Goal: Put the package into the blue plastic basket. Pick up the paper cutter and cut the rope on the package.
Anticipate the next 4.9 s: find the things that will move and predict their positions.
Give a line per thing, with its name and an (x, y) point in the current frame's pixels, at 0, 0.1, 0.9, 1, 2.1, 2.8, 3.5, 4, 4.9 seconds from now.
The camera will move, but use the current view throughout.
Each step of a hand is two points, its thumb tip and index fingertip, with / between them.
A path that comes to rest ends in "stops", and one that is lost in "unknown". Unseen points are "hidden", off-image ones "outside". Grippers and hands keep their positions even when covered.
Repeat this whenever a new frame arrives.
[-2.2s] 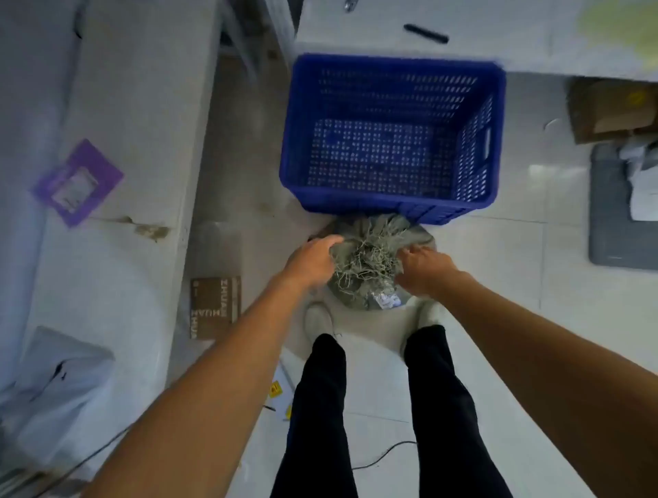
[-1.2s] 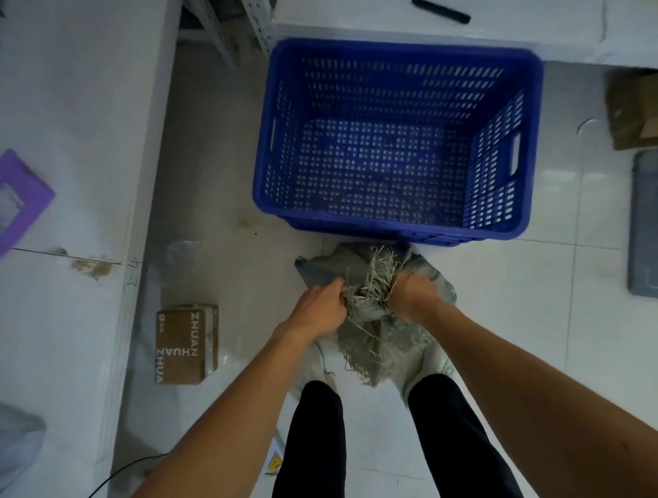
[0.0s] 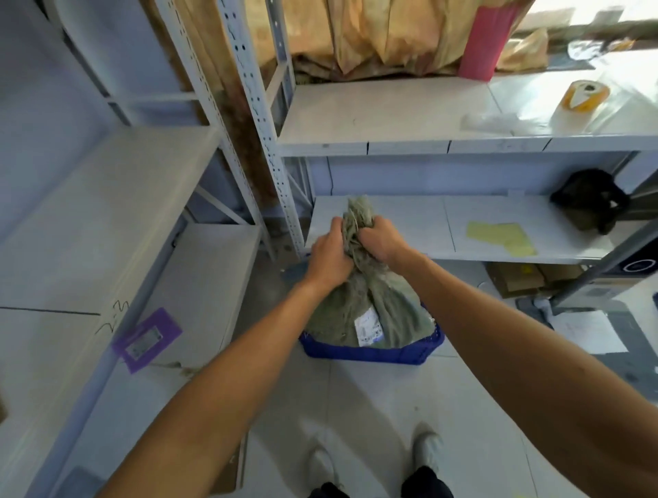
green woven sack: (367, 298) (366, 288) (381, 276) (387, 276) (364, 264) (368, 261) (366, 269) (364, 272) (351, 264)
left hand: (352, 248)/(345, 231) (352, 230)/(345, 215) (371, 207)/(382, 203) (370, 206)/(383, 202) (350, 236)/(356, 229) (363, 254)/(361, 249) (364, 263)/(363, 262) (362, 267)/(362, 264) (361, 252)/(358, 246)
right hand: (361, 237)/(356, 240) (360, 223)/(357, 226) (385, 247)/(385, 252) (386, 243)/(385, 245) (356, 237)/(363, 240) (369, 237)/(366, 241) (387, 248)/(387, 243) (385, 248)/(387, 246) (369, 254)/(371, 253)

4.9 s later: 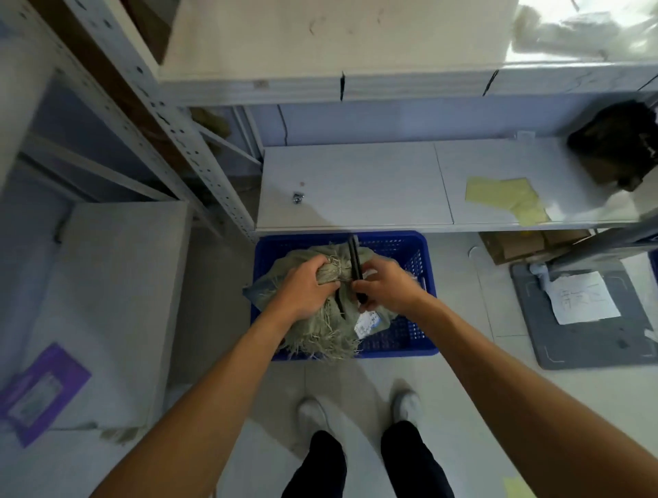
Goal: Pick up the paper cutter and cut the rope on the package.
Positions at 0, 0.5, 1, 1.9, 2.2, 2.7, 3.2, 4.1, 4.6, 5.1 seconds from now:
green woven sack: (327, 303) (380, 429) (383, 436) (373, 441) (367, 449) (388, 492) (386, 466) (367, 454) (353, 443) (353, 456)
black paper cutter: (356, 267) (403, 320) (428, 348) (431, 400) (439, 423) (431, 410) (424, 398) (398, 379) (402, 370) (406, 361)
left hand: (341, 281)/(336, 270) (396, 318)/(367, 341) (394, 351)/(378, 353) (356, 350)/(342, 318) (355, 351)/(337, 315) (375, 372)/(354, 327) (368, 367)/(382, 356) (353, 357)/(369, 360) (344, 354)/(363, 347) (336, 338)/(343, 323)
right hand: (355, 285)/(358, 278) (396, 352)/(398, 338) (444, 377)/(417, 376) (451, 433)/(432, 453) (450, 454)/(436, 472) (439, 416)/(415, 436) (402, 399)/(389, 387) (378, 379)/(366, 369) (374, 360)/(379, 374) (387, 358)/(394, 352)

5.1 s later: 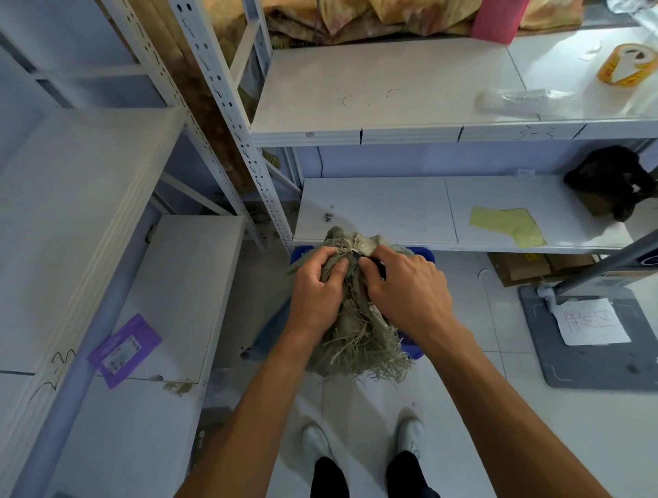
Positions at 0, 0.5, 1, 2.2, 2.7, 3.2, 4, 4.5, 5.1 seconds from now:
green woven sack: (347, 313) (355, 299) (347, 292) (316, 287) (343, 286) (337, 303) (338, 309) (330, 317) (342, 327)
black paper cutter: (376, 267) (374, 262) hidden (361, 239) (353, 244) (348, 240) (350, 256) (356, 241) (334, 247)
left hand: (343, 256)/(347, 252) (351, 251)/(352, 248) (351, 257)/(354, 251) (311, 241)/(313, 234) (327, 242)/(323, 237) (327, 249)/(334, 242) (327, 256)/(331, 248) (326, 266)/(331, 261) (329, 280)/(332, 271)
right hand: (363, 254)/(371, 263) (369, 253)/(376, 270) (365, 254)/(363, 275) (367, 241)/(365, 263) (350, 243)/(347, 255) (352, 247)/(342, 258) (349, 271)/(337, 261) (339, 251)/(337, 255) (332, 256)/(342, 263)

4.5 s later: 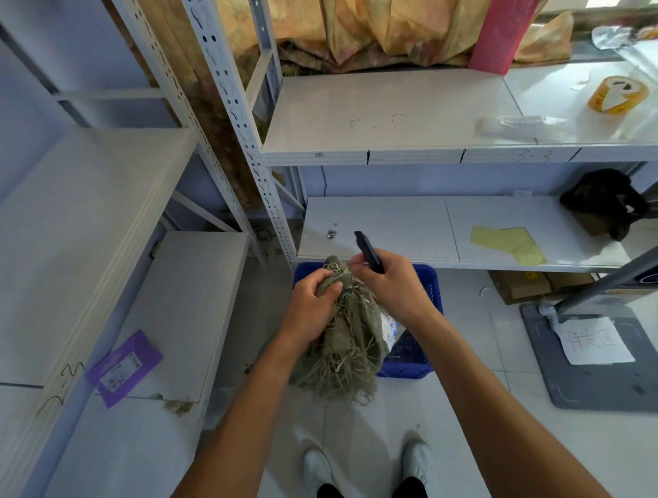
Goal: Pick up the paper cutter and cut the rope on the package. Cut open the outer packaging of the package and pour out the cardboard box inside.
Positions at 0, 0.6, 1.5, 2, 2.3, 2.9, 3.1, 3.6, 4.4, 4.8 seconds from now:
green woven sack: (344, 329) (355, 339) (352, 355) (343, 337) (354, 346) (355, 347) (355, 342) (368, 330) (380, 296) (386, 298)
black paper cutter: (370, 255) (346, 261) (370, 289) (356, 301) (358, 284) (368, 283) (373, 273) (390, 274) (459, 250) (449, 247)
left hand: (339, 279)/(344, 274) (342, 292)/(345, 284) (335, 303)/(334, 298) (339, 296)/(340, 289) (350, 296)/(354, 286) (339, 277)/(346, 287) (306, 289)/(315, 292) (376, 284)/(373, 282) (326, 270)/(327, 273) (326, 269)/(331, 273)
right hand: (353, 263)/(351, 268) (344, 269)/(355, 276) (366, 299)/(368, 310) (356, 322)/(360, 330) (353, 298)/(348, 287) (361, 297)/(363, 301) (358, 286)/(362, 293) (376, 287)/(378, 290) (448, 258)/(441, 266) (437, 255)/(434, 260)

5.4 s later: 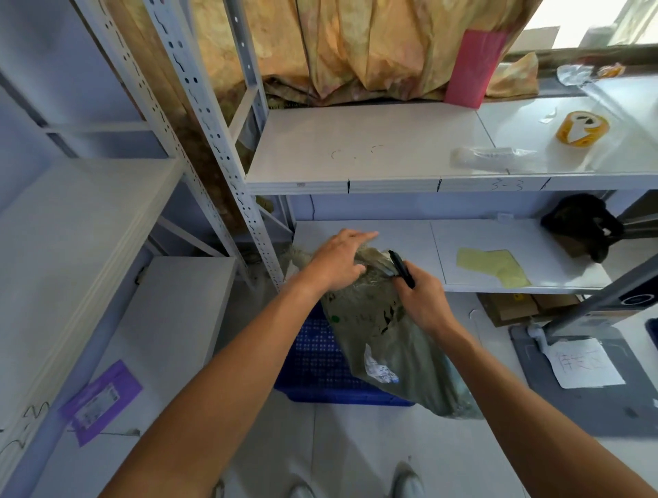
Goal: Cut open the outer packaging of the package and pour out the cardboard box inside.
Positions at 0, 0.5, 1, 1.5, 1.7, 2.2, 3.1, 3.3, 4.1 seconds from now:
green woven sack: (386, 334) (390, 334) (399, 342) (386, 326) (370, 317) (360, 298) (362, 291) (362, 309) (360, 324)
black paper cutter: (402, 270) (423, 282) (428, 278) (414, 260) (407, 259) (391, 265) (417, 288) (400, 292) (395, 296)
left hand: (363, 267)/(374, 233) (383, 252)/(378, 258) (372, 247)/(370, 254) (386, 241)/(374, 244) (396, 287)/(382, 268) (361, 254)/(375, 252) (331, 246)/(340, 244) (316, 274)/(326, 275) (300, 332)/(301, 338)
right hand: (396, 276)/(392, 280) (415, 288)/(412, 293) (424, 286)/(423, 292) (416, 271)/(412, 275) (406, 269)/(403, 269) (387, 271)/(387, 265) (420, 296)/(418, 288) (402, 295)/(402, 292) (403, 296)/(400, 291)

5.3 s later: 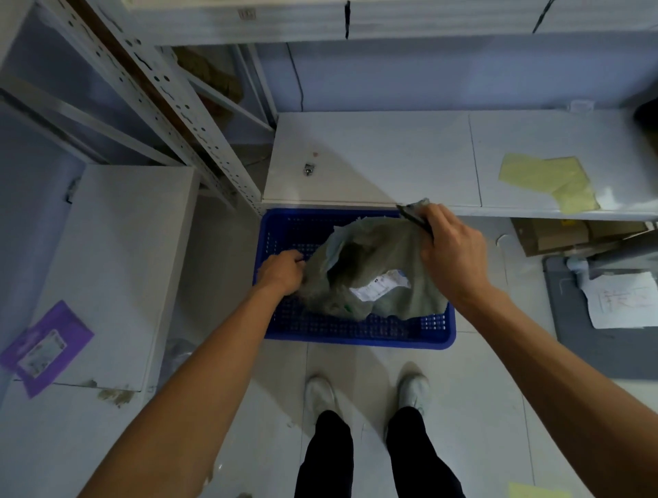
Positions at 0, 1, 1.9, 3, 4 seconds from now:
green woven sack: (372, 272) (371, 275) (383, 255) (369, 260) (339, 245)
black paper cutter: (415, 219) (408, 269) (422, 215) (400, 200) (373, 181)
left hand: (303, 259)/(302, 253) (362, 236)/(370, 231) (355, 225)/(355, 215) (339, 205)/(349, 209) (322, 187)/(318, 190)
right hand: (425, 228)/(417, 216) (393, 273)/(406, 256) (419, 229)/(409, 232) (408, 201)/(396, 190) (378, 189)/(366, 175)

